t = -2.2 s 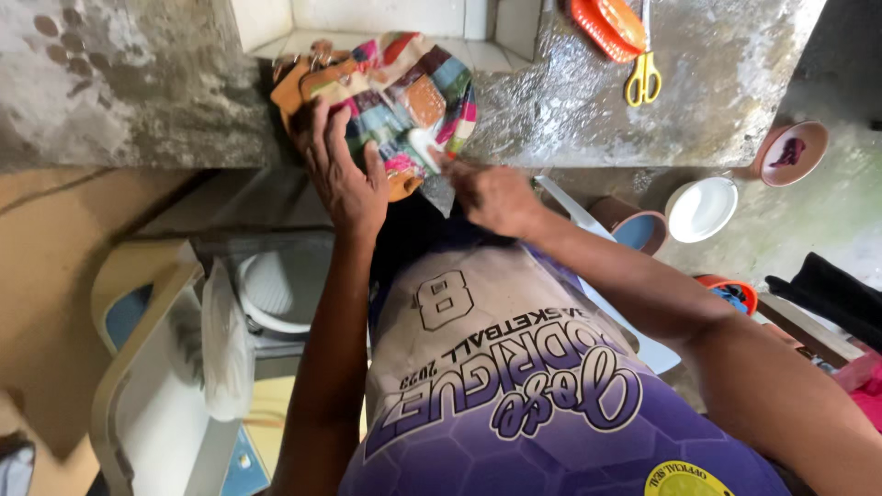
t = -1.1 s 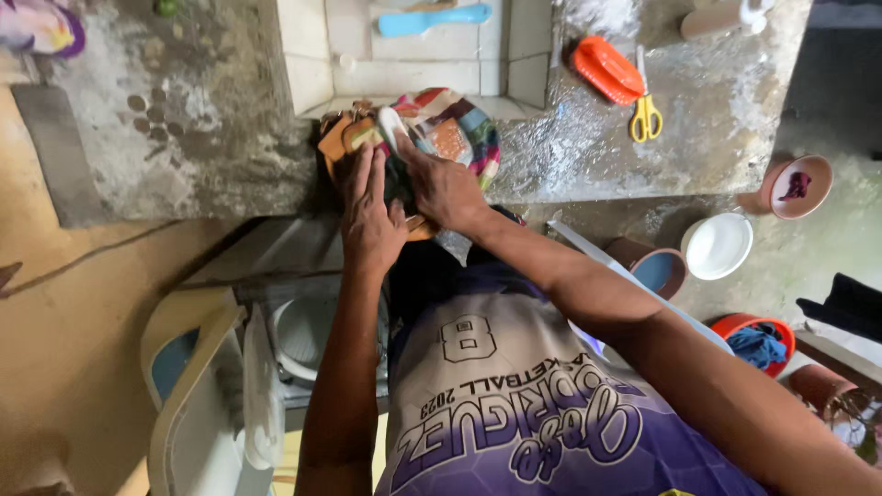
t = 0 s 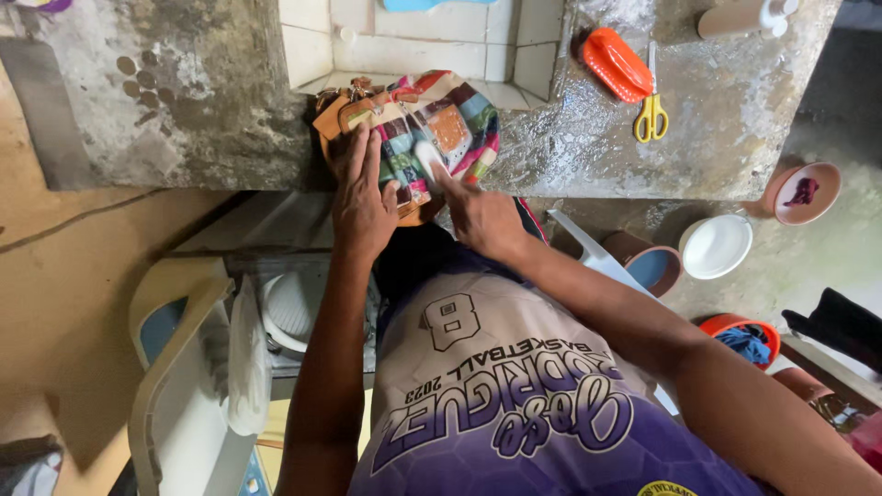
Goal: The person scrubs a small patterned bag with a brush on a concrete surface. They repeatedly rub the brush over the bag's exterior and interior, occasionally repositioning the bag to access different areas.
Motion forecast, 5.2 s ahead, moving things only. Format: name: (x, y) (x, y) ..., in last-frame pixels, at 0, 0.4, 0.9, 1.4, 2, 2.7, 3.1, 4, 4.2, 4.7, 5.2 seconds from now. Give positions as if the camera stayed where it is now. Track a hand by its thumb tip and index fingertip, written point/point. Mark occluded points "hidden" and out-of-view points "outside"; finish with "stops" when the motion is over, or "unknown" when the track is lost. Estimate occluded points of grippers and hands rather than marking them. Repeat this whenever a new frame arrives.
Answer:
white and green scrub brush: (431, 164) (419, 150) (391, 93) (407, 123) (427, 162) (391, 116) (374, 130) (361, 118) (410, 200) (403, 184) (396, 161)
left hand: (395, 183)/(371, 129) (392, 183)/(368, 131) (390, 177)/(364, 125) (400, 180)/(358, 121) (371, 183)/(342, 161) (374, 158)/(355, 158) (361, 150)/(357, 151) (361, 149)/(356, 145) (364, 147)/(361, 147) (360, 144)/(360, 146) (364, 151)/(360, 152)
right hand: (442, 201)/(426, 152) (433, 194)/(411, 142) (418, 152)/(406, 99) outside (462, 207)/(430, 167) (418, 178)/(398, 133) (410, 182)/(379, 133) (403, 187)/(377, 138) (431, 224)/(401, 190) (437, 223)/(412, 191) (425, 220)/(407, 163)

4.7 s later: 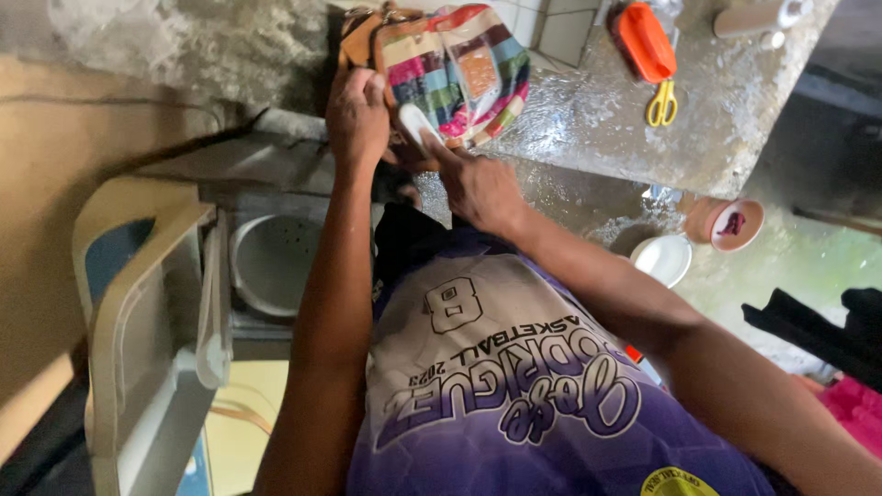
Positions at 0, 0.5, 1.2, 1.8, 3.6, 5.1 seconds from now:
multicolored striped bag with tan trim: (438, 80) (437, 101) (433, 87) (431, 95) stops
white and green scrub brush: (419, 131) (420, 102) (408, 48) (454, 148) hidden (450, 132)
left hand: (380, 83)/(378, 86) (381, 91)/(376, 93) (378, 96)/(364, 103) (379, 98)/(365, 102) (413, 113)/(362, 43) (387, 110)/(372, 59)
right hand: (445, 180)/(428, 139) (434, 173)/(432, 106) (430, 121)/(421, 62) (466, 192)/(454, 138) unknown

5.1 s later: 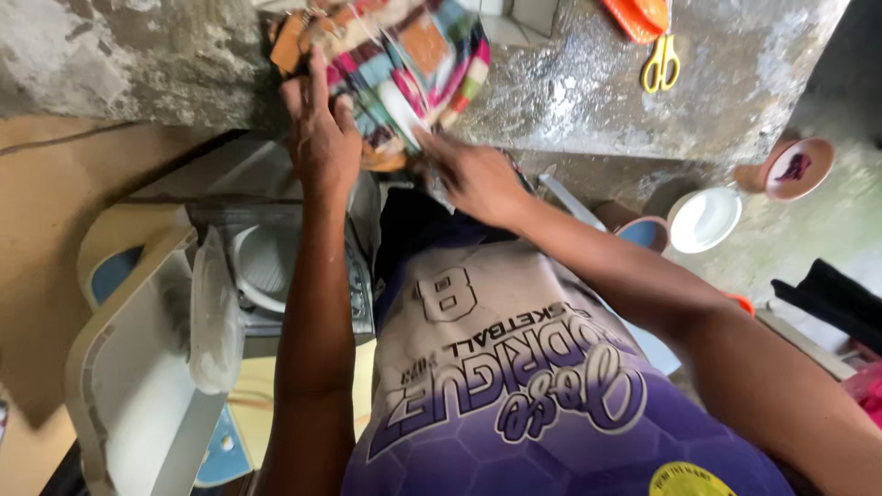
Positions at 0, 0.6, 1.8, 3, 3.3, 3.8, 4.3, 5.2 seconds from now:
multicolored striped bag with tan trim: (389, 76) (396, 64) (405, 57) (404, 69) (404, 71) (409, 77) (402, 68) (397, 70)
white and green scrub brush: (405, 117) (408, 143) (402, 125) (390, 116) (387, 114) (396, 142) (397, 84) (391, 78)
left hand: (342, 99)/(312, 48) (348, 87)/(325, 39) (345, 88)/(322, 46) (327, 84)/(340, 102) (333, 95)/(338, 89) (345, 96)/(344, 86) (356, 97)/(335, 91) (349, 96)/(333, 93)
right hand: (430, 156)/(409, 103) (468, 165)/(436, 123) (436, 158)/(403, 122) outside (452, 129)/(416, 115) (440, 142)/(402, 121) (440, 121)/(410, 79) (434, 147)/(412, 93)

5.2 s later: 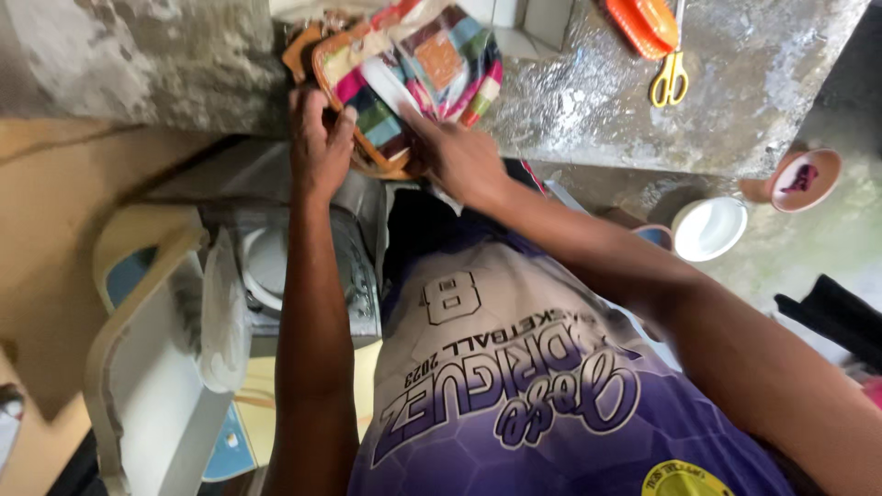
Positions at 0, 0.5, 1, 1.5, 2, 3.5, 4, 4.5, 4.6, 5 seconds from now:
white and green scrub brush: (393, 91) (387, 93) (482, 80) (433, 138) (422, 102) (489, 77) (558, 47) (526, 88) (522, 87) (476, 148)
left hand: (351, 108)/(336, 105) (349, 111)/(336, 107) (347, 111)/(331, 108) (345, 107)/(333, 99) (349, 110)/(336, 101) (344, 108)/(332, 100) (346, 112)/(326, 100) (408, 137)/(380, 82) (408, 140)/(382, 84) (429, 154)/(405, 99)
right hand: (435, 159)/(414, 106) (421, 150)/(400, 93) (510, 168)/(478, 115) (465, 172)/(438, 131) (454, 159)/(424, 105) (514, 145)/(489, 90) (567, 115)/(567, 67) (544, 157)/(523, 108) (546, 163)/(531, 110) (513, 192)/(488, 154)

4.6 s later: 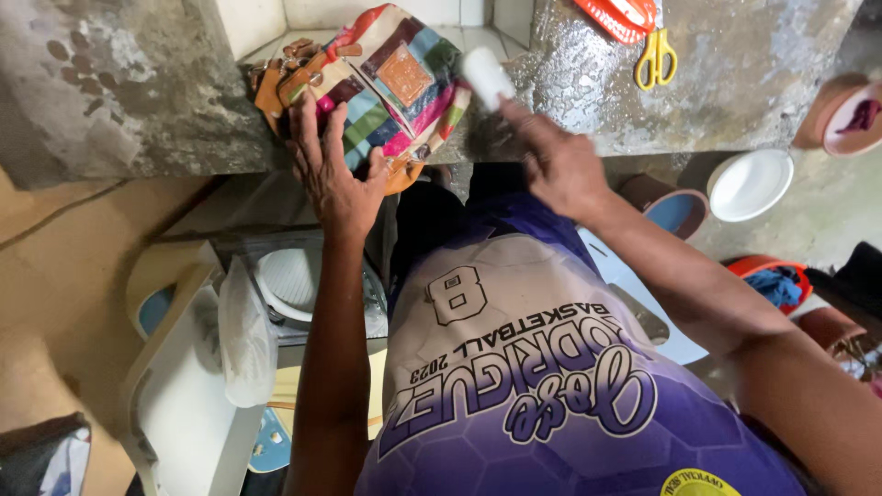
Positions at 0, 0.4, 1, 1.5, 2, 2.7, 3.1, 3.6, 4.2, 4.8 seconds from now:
multicolored striped bag with tan trim: (368, 94) (360, 97) (353, 91) (352, 84) (354, 92) (360, 96) (368, 98) (363, 89) (371, 96) (363, 101)
white and green scrub brush: (489, 81) (453, 147) (413, 140) (454, 8) (435, 23) (413, 41) (418, 62) (379, 49) (435, 139) outside
left hand: (381, 153)/(342, 103) (405, 163)/(369, 113) (404, 150)/(367, 128) (403, 154)/(366, 129) (404, 151)/(347, 110) (369, 88)/(334, 38) (352, 77)/(343, 66) (367, 85)/(353, 64) (367, 80)/(354, 53) (413, 106)/(397, 61)
right hand: (528, 156)/(500, 105) (500, 190)/(468, 154) (463, 190)/(425, 143) (516, 74)/(484, 20) outside (450, 98)/(435, 53) (458, 131)/(438, 83) (452, 104)/(441, 67) (508, 163)/(466, 120) (498, 12)/outside

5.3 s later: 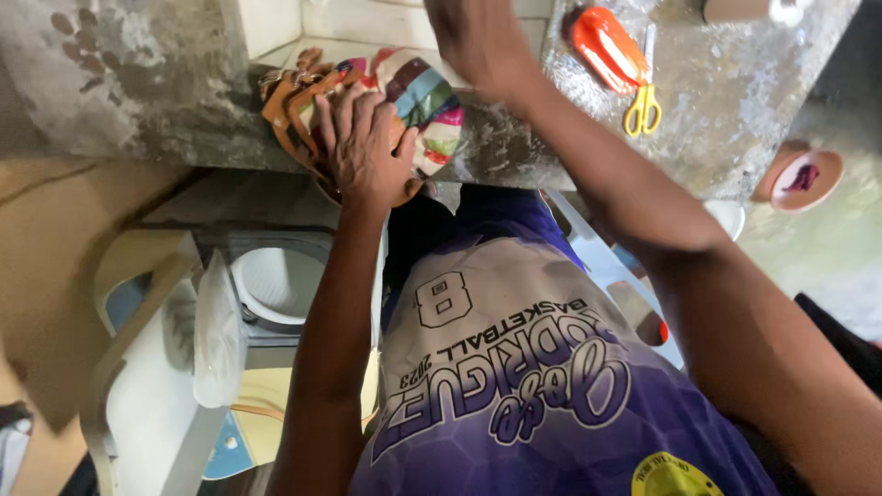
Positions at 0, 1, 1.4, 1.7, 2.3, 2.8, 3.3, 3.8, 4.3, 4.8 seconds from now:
multicolored striped bag with tan trim: (365, 118) (378, 123) (391, 124) (393, 123) (389, 112) (383, 125) (376, 132) (381, 131) (387, 143) (386, 141)
white and green scrub brush: (500, 75) (455, 158) (499, 117) (523, 105) (579, 98) stops
white plastic bottle: (750, 8) hidden hidden hidden hidden (770, 4) (505, 176) (489, 193) (463, 168) (454, 174)
left hand: (413, 139)/(390, 116) (395, 132)/(395, 94) (408, 129)/(407, 90) (410, 128)/(406, 86) (416, 131)/(415, 99) (416, 135)/(410, 100) (413, 138)/(404, 106) (421, 131)/(407, 101) (422, 160)/(415, 145) (426, 155)/(413, 140)

